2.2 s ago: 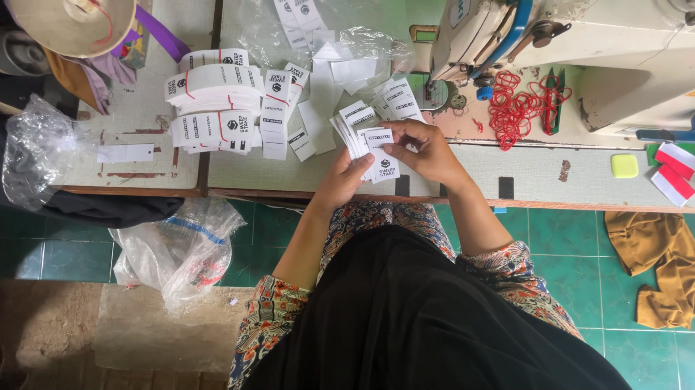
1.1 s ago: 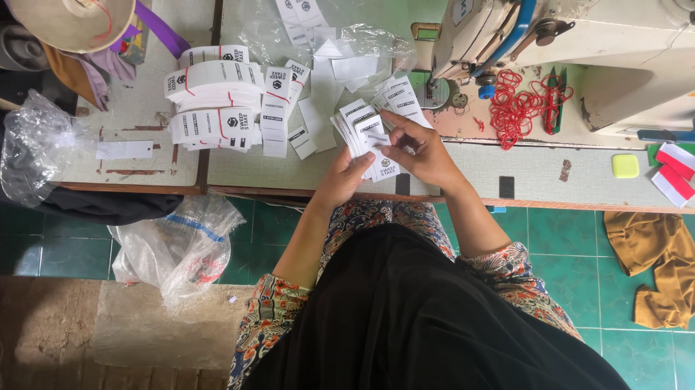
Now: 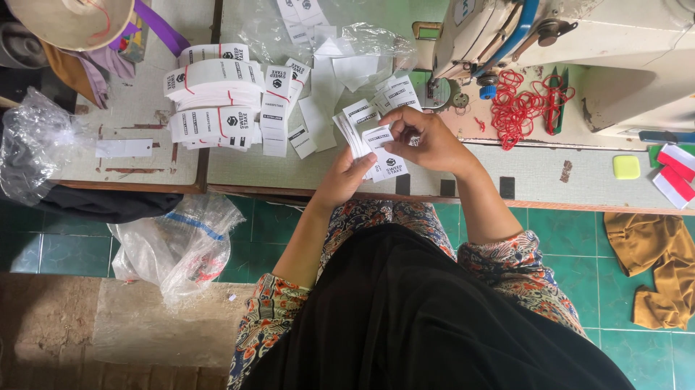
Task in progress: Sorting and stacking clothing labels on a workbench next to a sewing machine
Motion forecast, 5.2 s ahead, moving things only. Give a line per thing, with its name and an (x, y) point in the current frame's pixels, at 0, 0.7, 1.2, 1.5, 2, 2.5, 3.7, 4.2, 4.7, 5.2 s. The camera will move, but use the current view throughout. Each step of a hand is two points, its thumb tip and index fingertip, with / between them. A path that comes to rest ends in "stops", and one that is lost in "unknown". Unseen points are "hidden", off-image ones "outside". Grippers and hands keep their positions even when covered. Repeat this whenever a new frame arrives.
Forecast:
handheld stack of white clothing labels: (362, 141) (362, 140) (366, 139) (363, 138) (360, 141) (360, 141) (366, 140) (344, 130) (344, 132) (349, 134)
white printed clothing label: (384, 151) (384, 150) (412, 124) hidden hidden hidden hidden hidden hidden hidden
white printed clothing label: hidden hidden (377, 146) (376, 145) (376, 151) (379, 151) (426, 128) (425, 125) (425, 125) hidden
white printed clothing label: hidden hidden hidden hidden hidden hidden (374, 147) (354, 133) (375, 128) (415, 128)
left hand: (382, 151)/(385, 149) (381, 152)/(381, 152) (383, 149)/(385, 144) (376, 150)/(376, 145) (376, 150)/(374, 148) (379, 151)/(378, 148) (383, 153)/(384, 148) (361, 143)/(353, 120) (361, 142)/(355, 122) (363, 146)/(359, 127)
right hand: (388, 148)/(382, 124) (387, 148)/(381, 135) (415, 114)/(418, 106) (379, 124)/(378, 105) (378, 131)/(371, 125) (383, 141)/(381, 139) (435, 116)/(434, 113) (383, 161)/(385, 143) (395, 150)/(397, 131) (401, 151)/(434, 110)

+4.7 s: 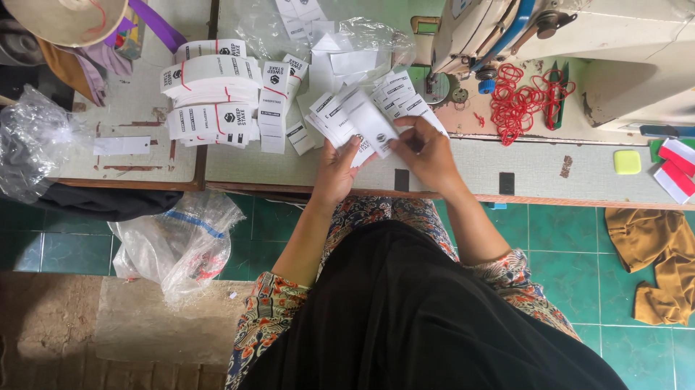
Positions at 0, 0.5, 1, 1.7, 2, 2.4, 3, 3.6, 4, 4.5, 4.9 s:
handheld stack of white clothing labels: (340, 127) (345, 129) (351, 129) (351, 131) (354, 131) (351, 130) (352, 130) (352, 128) (357, 133) (360, 135) (363, 138)
white printed clothing label: (371, 122) (412, 122) hidden hidden hidden hidden hidden hidden hidden hidden hidden
white printed clothing label: hidden (353, 131) (360, 133) (371, 136) (416, 115) (413, 114) (413, 114) (413, 114) hidden hidden hidden
white printed clothing label: hidden hidden hidden hidden (362, 132) (359, 132) (359, 129) (368, 144) (406, 116) hidden hidden
left hand: (357, 137)/(351, 117) (360, 141)/(355, 122) (365, 146)/(360, 126) (367, 146)/(364, 131) (374, 147)/(370, 129) (362, 147)/(351, 120) (357, 138)/(347, 113) (357, 139)/(350, 114) (359, 141)/(352, 117) (364, 143)/(358, 120) (366, 145)/(364, 123)
right hand: (392, 145)/(394, 126) (398, 146)/(431, 104) (377, 130)/(382, 111) (382, 133)/(385, 129) (429, 104)/(430, 93) (368, 135)/(369, 115) (370, 135)/(374, 120) (372, 138)/(371, 128) (413, 115)/(416, 107) (375, 118)/(373, 91) (365, 120)/(362, 100)

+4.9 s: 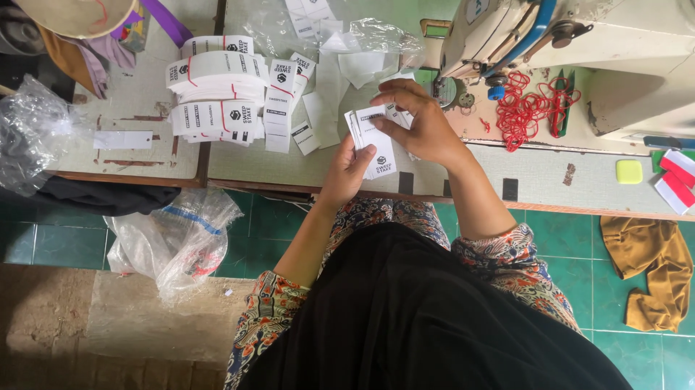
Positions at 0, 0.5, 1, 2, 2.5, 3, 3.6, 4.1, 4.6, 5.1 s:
white printed clothing label: (376, 141) (375, 141) (378, 148) (377, 145) (394, 141) hidden hidden hidden hidden hidden
white printed clothing label: hidden hidden hidden hidden hidden (373, 141) (375, 147) (377, 147) (416, 121) hidden
right hand: (375, 123)/(373, 103) (380, 121)/(382, 95) (378, 137)/(376, 123) (384, 128)/(383, 119) (403, 129)/(400, 127) (391, 116)/(388, 100) (379, 132)/(375, 119) (383, 135)/(383, 134) (425, 105)/(425, 95) (383, 139)/(385, 137)

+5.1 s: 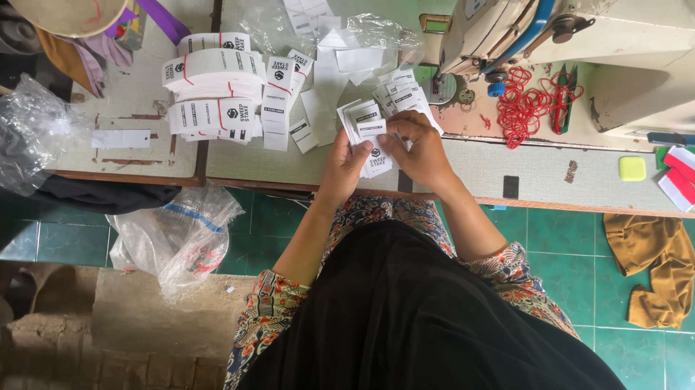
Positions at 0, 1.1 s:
white printed clothing label: (374, 145) (421, 113)

